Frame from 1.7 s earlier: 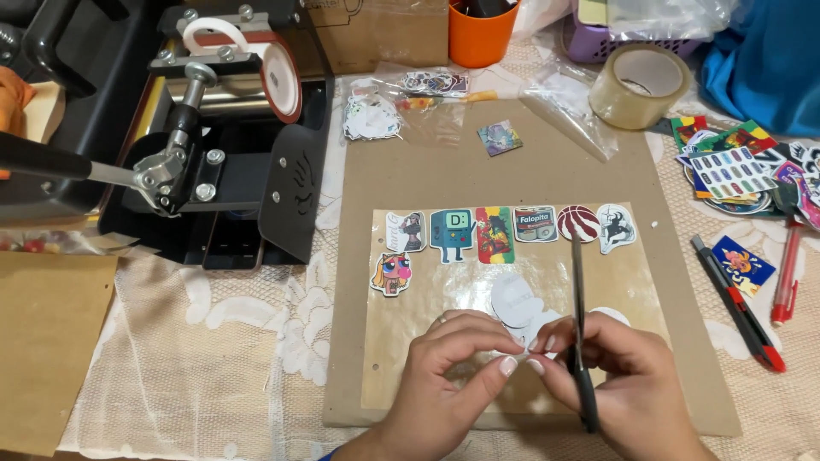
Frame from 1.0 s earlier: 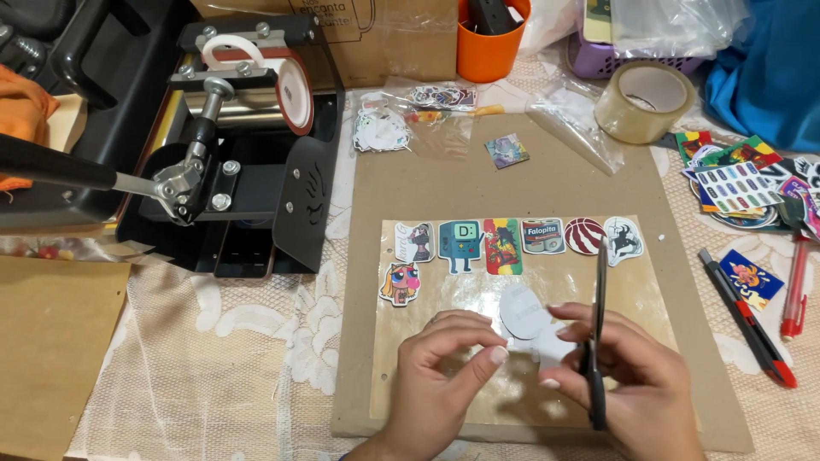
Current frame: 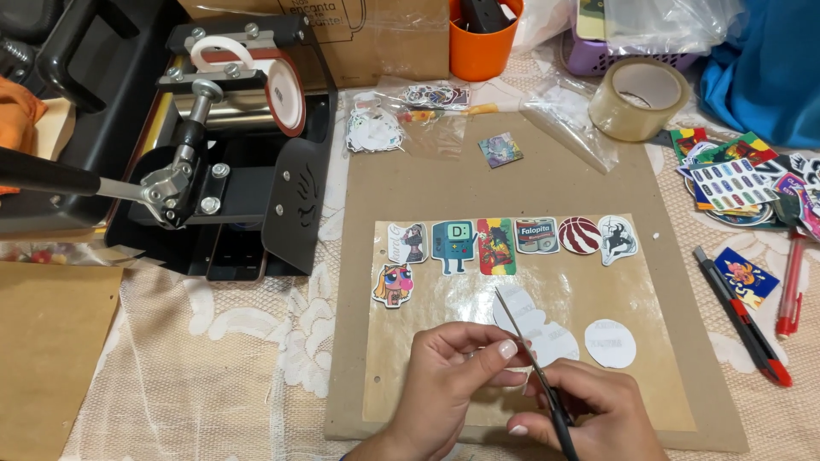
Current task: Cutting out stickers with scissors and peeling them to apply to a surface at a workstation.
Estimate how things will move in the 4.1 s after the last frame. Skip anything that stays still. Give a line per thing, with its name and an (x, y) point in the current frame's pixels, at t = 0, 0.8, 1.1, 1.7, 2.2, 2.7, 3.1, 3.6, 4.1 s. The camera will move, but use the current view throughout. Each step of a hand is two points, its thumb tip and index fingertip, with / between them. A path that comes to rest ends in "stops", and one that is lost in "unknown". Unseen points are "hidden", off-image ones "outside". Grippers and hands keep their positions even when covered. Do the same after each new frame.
black-handled scissors: (538, 375) (523, 378) (526, 384) (699, 314) stops
round blue logo sticker: (610, 343) (610, 343) (610, 343) (610, 343) (610, 343) (610, 343) (612, 333) (612, 341) (564, 419)
small piece of clear tape: (524, 355) (516, 349) (517, 361) (547, 375) (578, 420) hidden hidden hidden hidden
left hand: (513, 345)/(517, 344) (506, 351)/(509, 329) (499, 353)/(508, 319) (529, 374)/(508, 311) (545, 408)/(540, 344) (514, 378)/(496, 315) (513, 372)/(497, 314) (519, 385)/(495, 310) outside
right hand: (508, 424)/(524, 397) (522, 380)/(536, 367) (544, 394)/(535, 359) (711, 346)/(713, 340) (591, 436)/(585, 426) (618, 364)/(626, 342) (616, 362)/(615, 341) (617, 372)/(620, 347) outside/(566, 422)

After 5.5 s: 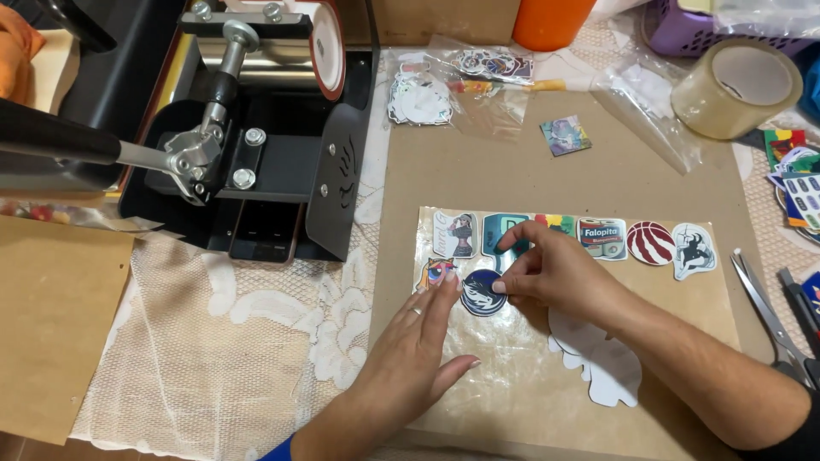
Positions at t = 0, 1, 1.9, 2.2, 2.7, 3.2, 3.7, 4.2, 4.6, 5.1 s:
oval portrait sticker: (570, 327) (570, 327) (570, 327) (569, 328) (595, 340) (593, 351) (599, 353) (599, 343) (594, 372) (529, 320)
left hand: (475, 363)/(454, 282) (478, 371)/(475, 283) (567, 361)/(565, 303) (565, 354)/(580, 285) (569, 340)/(561, 301) (580, 357)/(589, 351) (593, 359)/(598, 361) (582, 343)/(584, 336) (590, 372)/(585, 369) (513, 369)/(497, 328)
right hand: (493, 287)/(502, 256) (520, 303)/(513, 298) (715, 320)/(699, 305) (675, 332)/(679, 297) (625, 389)/(647, 367) (608, 399)/(620, 366) (603, 392)/(621, 367) (688, 378)/(617, 346) (627, 398)/(605, 372) (548, 318)/(556, 290)

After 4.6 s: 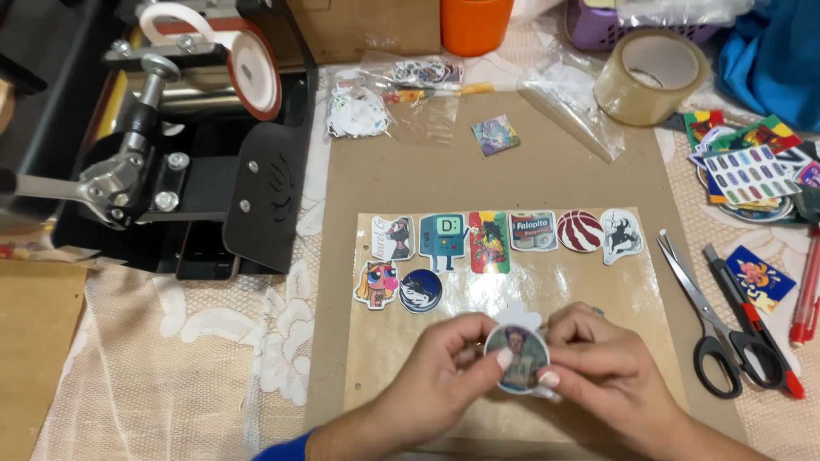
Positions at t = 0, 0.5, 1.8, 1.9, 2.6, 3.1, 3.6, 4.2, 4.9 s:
oval portrait sticker: (516, 357) (471, 314) (462, 289) (463, 293) (476, 298) (468, 304) (477, 309) stops
strip of clear tape: hidden hidden hidden hidden (92, 303) (88, 262) (117, 289) (569, 277) (576, 287)
left hand: (511, 357)/(509, 355) (444, 362)/(424, 323) (481, 396)/(457, 309) (482, 399)/(458, 309) (48, 296)/(54, 291) (59, 262)/(58, 254) (123, 321)/(108, 320) (531, 288)/(532, 282) (543, 293)/(542, 285)
right hand: (543, 379)/(522, 356) (487, 310)/(495, 282) (476, 298)/(492, 264) (462, 290)/(482, 266) (479, 290)/(496, 272) (474, 278)/(494, 263) (500, 294)/(508, 282) (695, 287)/(603, 249) (615, 289)/(607, 273)

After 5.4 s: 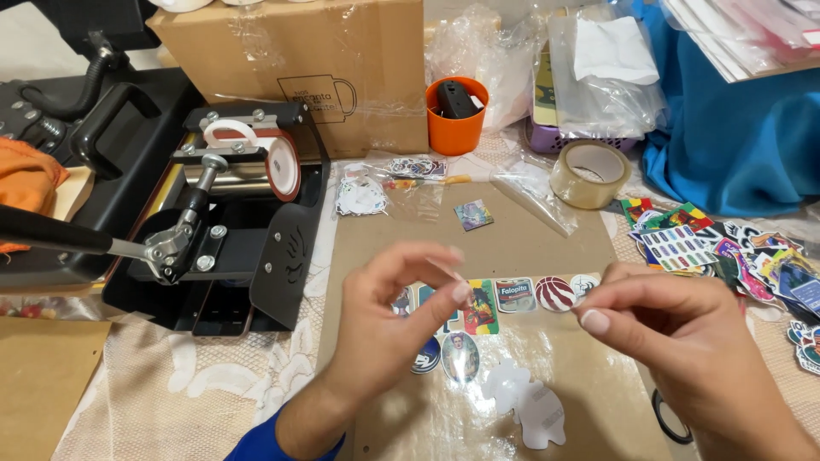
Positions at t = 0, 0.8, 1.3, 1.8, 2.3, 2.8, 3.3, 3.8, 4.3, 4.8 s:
strip of clear tape: (525, 307) (527, 327) (532, 332) (525, 331) (530, 337) (524, 337) (528, 326) (523, 313) (518, 305) (517, 307)
left hand: (468, 291)/(460, 264) (497, 370)/(505, 351) (498, 326)/(487, 273) (499, 330)/(501, 309) (498, 338)/(509, 322) (526, 368)/(524, 310) (517, 345)/(513, 313) (508, 323)/(504, 311) (505, 319)/(504, 294) (506, 315)/(511, 302)
right hand: (583, 319)/(579, 321) (559, 322)/(548, 315) (557, 365)/(564, 337) (560, 328)/(557, 326) (629, 344)/(557, 334) (551, 348)/(560, 329) (549, 330)/(545, 321) (568, 315)/(541, 306) (536, 315)/(527, 309) (540, 307)/(529, 321)

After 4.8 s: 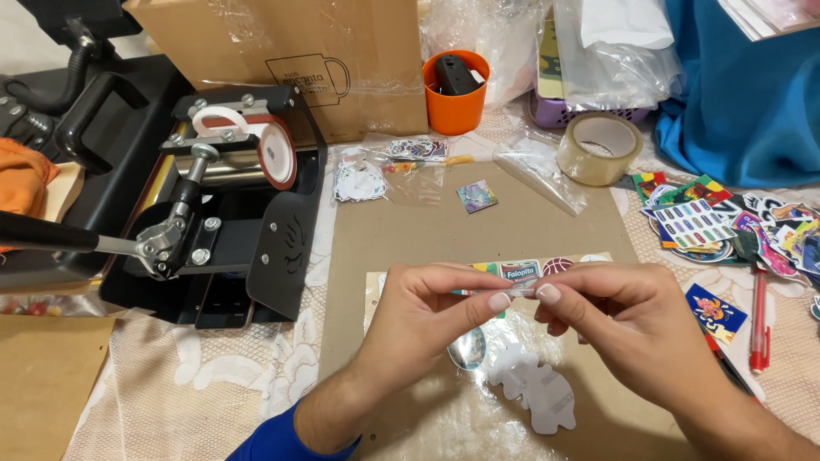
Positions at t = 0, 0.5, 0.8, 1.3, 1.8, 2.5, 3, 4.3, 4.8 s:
black-handled scissors: (685, 415) (685, 415) (699, 343) (593, 428) (561, 411) (581, 380) (559, 373) (663, 353) (663, 353)
strip of clear tape: (520, 292) (507, 284) (522, 296) (567, 342) (555, 340) (541, 334) (548, 335) hidden hidden
left hand: (507, 301)/(513, 286) (489, 301)/(496, 279) (504, 317)/(509, 293) (544, 352)/(547, 333) (533, 340)/(532, 335) (505, 333)/(523, 317) (523, 332)/(535, 326) (555, 436)/(570, 422) (547, 424)/(565, 411)
right hand: (544, 291)/(533, 306) (704, 342)/(706, 309) (688, 397)/(686, 344) outside/(558, 428) (511, 440)/(523, 378) (520, 389)/(547, 373) (538, 364)/(550, 343) (624, 398)/(629, 395) (647, 396)/(649, 391)

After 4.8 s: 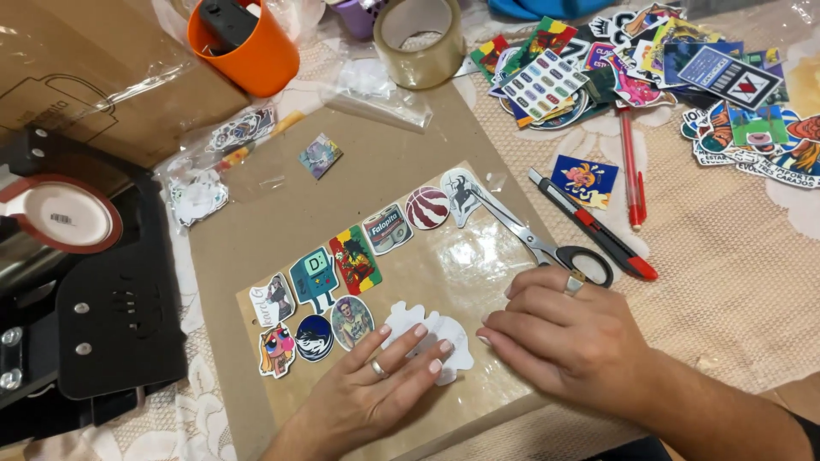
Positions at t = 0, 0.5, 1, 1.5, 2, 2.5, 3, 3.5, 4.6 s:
Homer Simpson sticker: (446, 346) (391, 332) (379, 320) (402, 326) (423, 292) (432, 265) (423, 295) (414, 298) (396, 304)
left hand: (429, 381)/(435, 366) (367, 368)/(327, 296) (322, 363)/(312, 303) (343, 355)/(322, 298) (355, 356)/(308, 297) (365, 356)/(327, 297) (368, 364)/(323, 300) (383, 372)/(323, 304) (343, 372)/(326, 312)
right hand: (483, 332)/(488, 323) (469, 340)/(454, 302) outside/(380, 406) (391, 337)/(390, 332) (402, 294)/(396, 263) (413, 263)/(419, 239) (402, 295)/(403, 269) (401, 296)/(403, 269) (371, 316)/(364, 292)

